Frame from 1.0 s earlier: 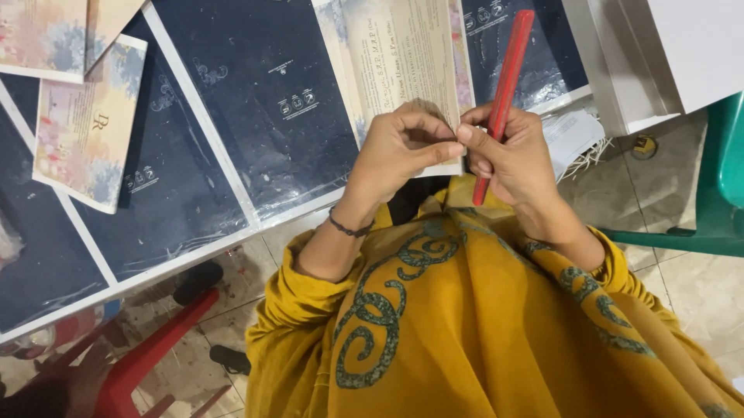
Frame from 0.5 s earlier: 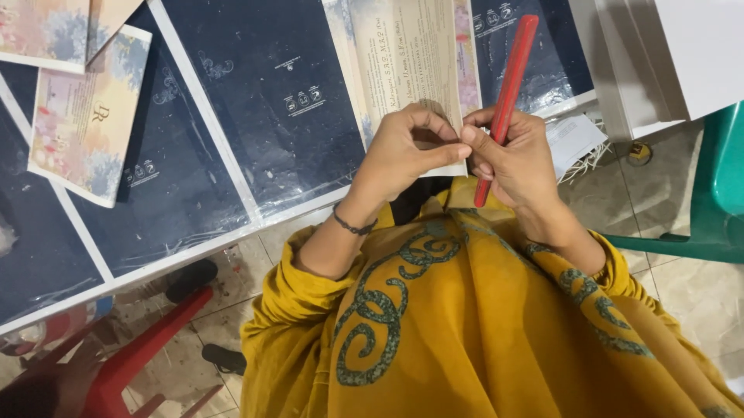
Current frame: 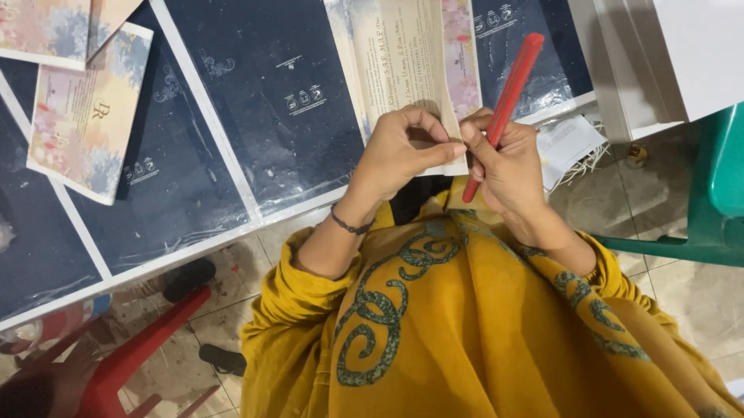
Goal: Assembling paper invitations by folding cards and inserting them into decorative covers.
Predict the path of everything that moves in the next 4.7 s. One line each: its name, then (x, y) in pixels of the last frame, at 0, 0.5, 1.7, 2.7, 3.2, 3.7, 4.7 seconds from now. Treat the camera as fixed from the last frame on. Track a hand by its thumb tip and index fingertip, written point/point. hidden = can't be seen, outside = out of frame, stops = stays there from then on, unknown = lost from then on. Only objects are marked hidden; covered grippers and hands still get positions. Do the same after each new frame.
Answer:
red folding stick: (502, 116) (506, 121) (522, 67) outside outside outside hidden
printed floral invitation cover: (405, 72) (413, 72) (380, 74) (371, 83) (369, 83) (374, 77) (372, 104)
white insert card: (707, 53) (707, 53) (707, 53) (717, 9) (719, 11) (731, 12) hidden
left hand: (463, 150)/(447, 141) (456, 131)/(453, 122) (277, 157)/(268, 149) (291, 148)/(285, 140) (297, 147)/(291, 142) (290, 145)/(289, 139) (394, 149)/(391, 124)
right hand: (463, 122)/(461, 132) (477, 148)/(481, 141) (518, 115)/(535, 82) outside outside outside unknown

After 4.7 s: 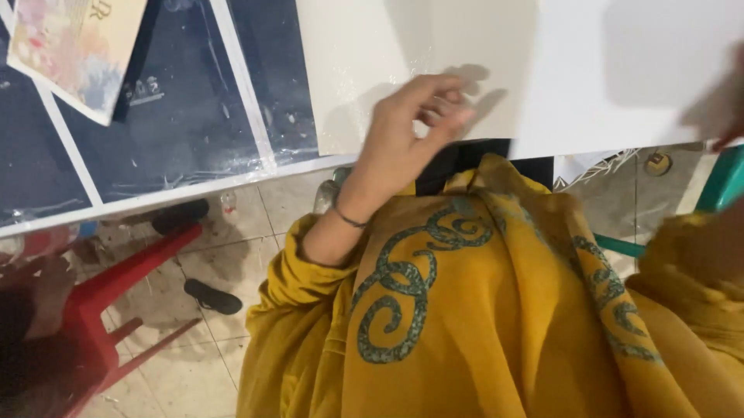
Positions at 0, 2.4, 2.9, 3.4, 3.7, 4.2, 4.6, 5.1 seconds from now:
red folding stick: hidden hidden (506, 60) (508, 59) (547, 68) outside outside outside
printed floral invitation cover: (448, 52) hidden (426, 58) (424, 61) (421, 47) (425, 14) (431, 0) (414, 11)
left hand: (463, 113)/(461, 82) outside (456, 113)/(434, 53) (451, 115)/(431, 56) (451, 156)/(449, 83) (458, 169)/(474, 119) (449, 166)/(470, 124) (392, 118)/(412, 89)

